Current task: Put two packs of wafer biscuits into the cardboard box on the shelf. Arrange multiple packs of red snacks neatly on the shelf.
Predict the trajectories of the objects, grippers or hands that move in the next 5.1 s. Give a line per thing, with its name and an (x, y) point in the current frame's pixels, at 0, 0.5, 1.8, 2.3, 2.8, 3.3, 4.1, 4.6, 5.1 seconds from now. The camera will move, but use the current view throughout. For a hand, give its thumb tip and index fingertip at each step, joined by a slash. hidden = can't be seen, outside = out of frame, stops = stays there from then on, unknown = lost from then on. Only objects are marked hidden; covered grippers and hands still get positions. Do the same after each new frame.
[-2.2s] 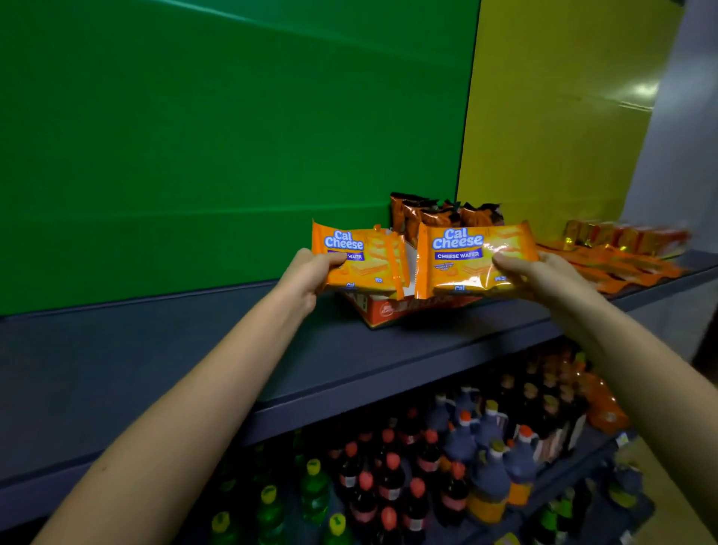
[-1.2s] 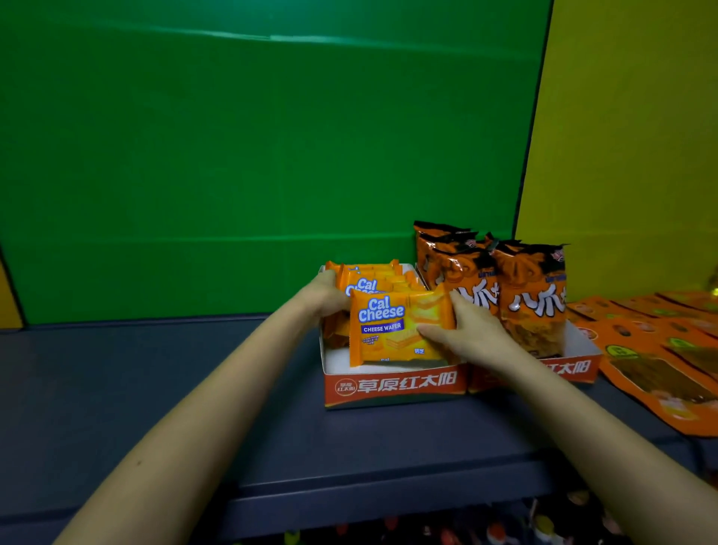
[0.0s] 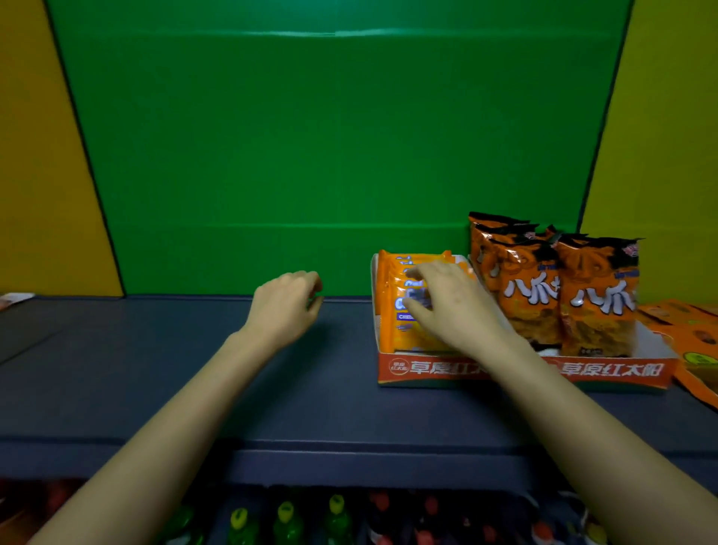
orange Cal Cheese wafer pack: (424, 317) (407, 317) hidden hidden hidden hidden hidden hidden hidden
left hand: (321, 287)/(318, 280) (96, 343)/(88, 342) outside outside outside outside outside outside outside
right hand: (401, 293)/(406, 264) (175, 348)/(181, 321) outside outside outside outside outside outside outside

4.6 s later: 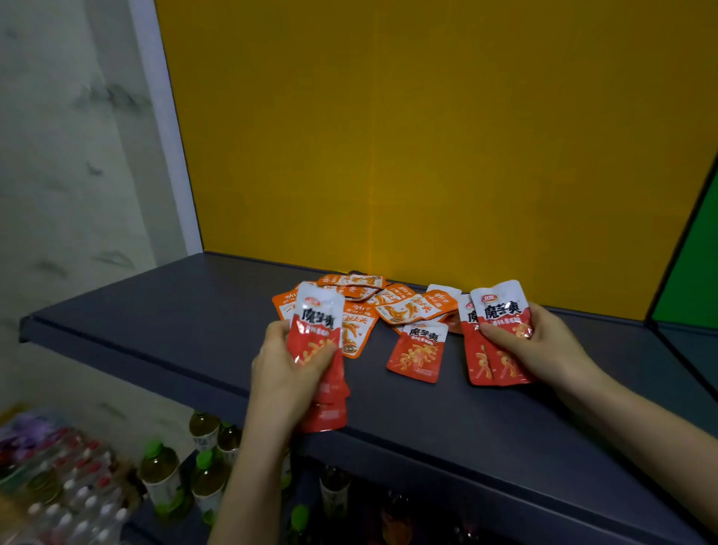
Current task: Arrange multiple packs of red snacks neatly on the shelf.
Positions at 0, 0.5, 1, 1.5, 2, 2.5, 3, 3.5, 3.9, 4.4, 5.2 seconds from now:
red and white snack packet: (506, 331) (478, 333) (556, 338) outside outside outside outside outside stops
red and white snack packet: (478, 343) (454, 344) (518, 340) outside outside outside outside stops
red and white snack packet: (315, 328) (324, 352) (355, 320) (564, 314) (695, 329) (660, 314) (662, 316) outside outside outside outside
red and white snack packet: (328, 369) (335, 375) (356, 361) (591, 349) outside (686, 338) (688, 338) outside outside outside outside
red and white snack packet: (322, 397) (317, 400) (327, 375) (551, 366) (703, 365) (673, 354) (679, 359) outside outside outside outside
left hand: (334, 341)/(305, 324) (342, 361)/(295, 336) (362, 350)/(357, 325) (599, 325)/(592, 310) outside (711, 323)/(691, 312) (715, 324)/(701, 315) outside outside outside outside
right hand: (475, 325)/(487, 313) (449, 328)/(461, 314) (520, 324)/(534, 316) outside outside outside outside outside outside outside outside

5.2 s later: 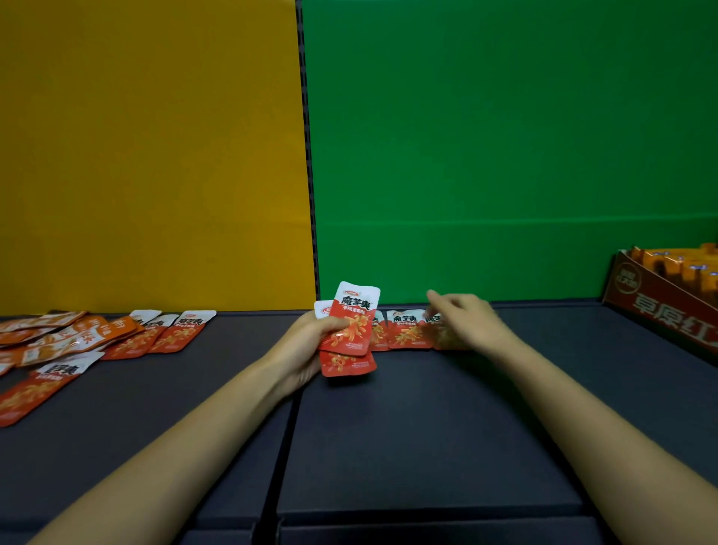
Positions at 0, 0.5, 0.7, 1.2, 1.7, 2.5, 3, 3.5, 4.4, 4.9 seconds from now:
red and white snack packet: (351, 318) (419, 333) (426, 353) (423, 370) stops
red and white snack packet: (343, 355) (354, 363) (362, 371) (371, 373) stops
red and white snack packet: (182, 331) (182, 331) (182, 331) (182, 331) (182, 331) (182, 331) (180, 330) (180, 328) (193, 322) (213, 316)
red and white snack packet: (138, 318) (138, 318) (138, 318) (138, 318) (138, 318) (138, 318) (138, 318) (146, 323) (157, 304) (184, 325)
red and white snack packet: (140, 337) (140, 337) (140, 337) (140, 337) (140, 337) (140, 337) (140, 337) (140, 337) (140, 337) (177, 338)
left hand: (353, 322)/(360, 313) (354, 325)/(366, 327) (366, 336)/(356, 332) (371, 335)/(345, 325) (324, 317)/(320, 297) (88, 330)/(82, 326) (124, 331)/(116, 322) (153, 331)/(132, 313) (166, 282)/(145, 288) (189, 304)/(156, 294)
right hand: (426, 290)/(423, 316) (425, 329)/(428, 347) (432, 345)/(447, 362) (430, 361)/(456, 372) (401, 326)/(410, 336) (165, 337)/(186, 340) (158, 322)/(203, 316) (163, 331)/(202, 315) (187, 325)/(188, 329) (198, 317)/(217, 314)

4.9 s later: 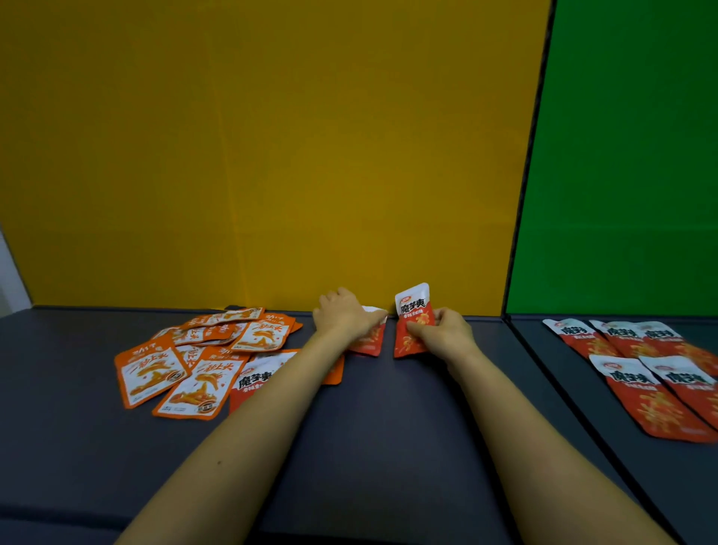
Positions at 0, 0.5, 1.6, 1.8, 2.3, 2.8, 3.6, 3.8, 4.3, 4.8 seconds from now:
red and white snack packet: (413, 320) (417, 316) (369, 319) (373, 320) (405, 304) (703, 343) outside outside outside outside
red and white snack packet: (368, 327) (380, 327) (274, 393) (274, 392) (261, 364) (482, 348) (597, 384) (599, 388) (647, 444) (576, 426)
red and white snack packet: (371, 340) (376, 315) (272, 414) (273, 414) (277, 379) (553, 350) outside outside outside outside
red and white snack packet: (256, 384) (256, 384) (259, 424) (254, 423) (253, 398) (494, 372) (639, 409) (642, 413) (703, 472) (653, 450)
left hand: (386, 306)/(341, 294) (394, 331)/(371, 317) (288, 398)/(232, 368) (286, 402)/(247, 374) (284, 363)/(250, 336) (542, 339)/(505, 325) (695, 381)/(664, 368) (706, 387)/(667, 374) outside (688, 418)/(675, 406)
right hand: (404, 321)/(417, 318) (408, 317)/(420, 316) (360, 324)/(373, 315) (363, 325)/(376, 316) (395, 312)/(409, 303) (709, 345)/(698, 325) outside outside outside outside

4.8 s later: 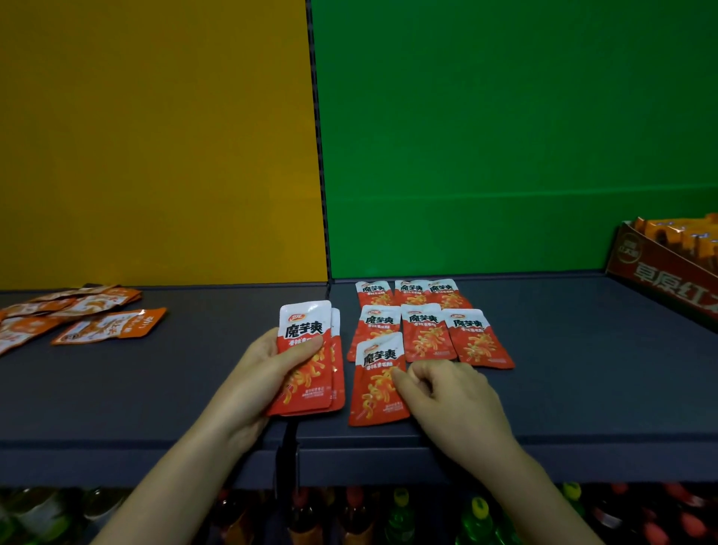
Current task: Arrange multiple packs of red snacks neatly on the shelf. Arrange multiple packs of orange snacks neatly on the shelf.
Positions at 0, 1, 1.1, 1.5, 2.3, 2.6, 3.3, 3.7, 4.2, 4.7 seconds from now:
red and white snack packet: (303, 357) (453, 361) (458, 360) (494, 376) (492, 379) (483, 362) (483, 362) hidden hidden hidden
red and white snack packet: (379, 379) (407, 412) (407, 412) (407, 412) (407, 412) (407, 412) (407, 412) hidden hidden hidden
red and white snack packet: (323, 365) (421, 368) (424, 366) (423, 366) (443, 384) (438, 373) (438, 373) hidden hidden hidden
left hand: (326, 336)/(331, 330) (444, 338)/(444, 331) (450, 339)/(443, 327) (436, 343)/(422, 334) (455, 346)/(415, 312) (408, 320)/(388, 299) (135, 332)/(129, 328) outside outside outside
right hand: (391, 357)/(428, 395) (489, 349)/(497, 385) (496, 353)/(503, 387) (530, 363)/(546, 399) (524, 362)/(538, 386) (501, 338)/(498, 347) (185, 326)/(194, 323) (115, 319)/(160, 322) (137, 317)/(162, 308) (95, 315)/(176, 301)

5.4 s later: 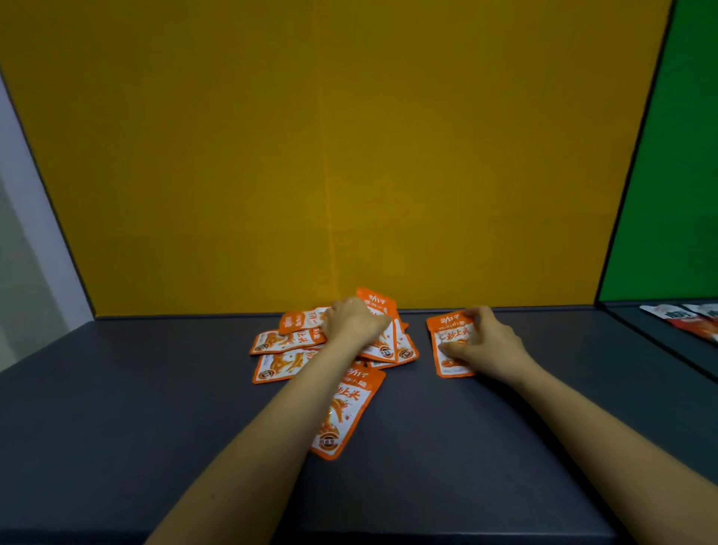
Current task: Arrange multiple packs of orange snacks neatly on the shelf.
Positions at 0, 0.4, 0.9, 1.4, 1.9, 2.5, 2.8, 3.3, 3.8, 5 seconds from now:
orange and white snack packet: (453, 344) (450, 340) (443, 340) (424, 345) (385, 334) (386, 324) (425, 333) outside outside outside
orange and white snack packet: (378, 324) (388, 330) (321, 382) (338, 410) (245, 340) (260, 330) (289, 341) (555, 368) outside outside
orange and white snack packet: (344, 410) (344, 410) (344, 410) (305, 460) (224, 388) (248, 372) (280, 387) (576, 446) outside outside
orange and white snack packet: (389, 338) (401, 348) (319, 400) (346, 417) (246, 348) (258, 336) (290, 349) (584, 385) outside outside
orange and white snack packet: (402, 349) (402, 349) (402, 349) (402, 349) (402, 349) (345, 339) (374, 348) outside outside outside
left hand: (391, 311)/(358, 309) (410, 332)/(365, 300) (359, 384)/(328, 340) (365, 417)/(323, 355) (266, 341)/(243, 323) (276, 322)/(256, 310) (306, 329)/(296, 326) (609, 359)/(563, 340) outside outside
right hand: (438, 343)/(464, 309) (435, 339)/(458, 303) (432, 337)/(443, 313) (415, 341)/(427, 332) (384, 329)/(416, 320) (361, 333)/(406, 321) (391, 338)/(416, 330) outside outside outside

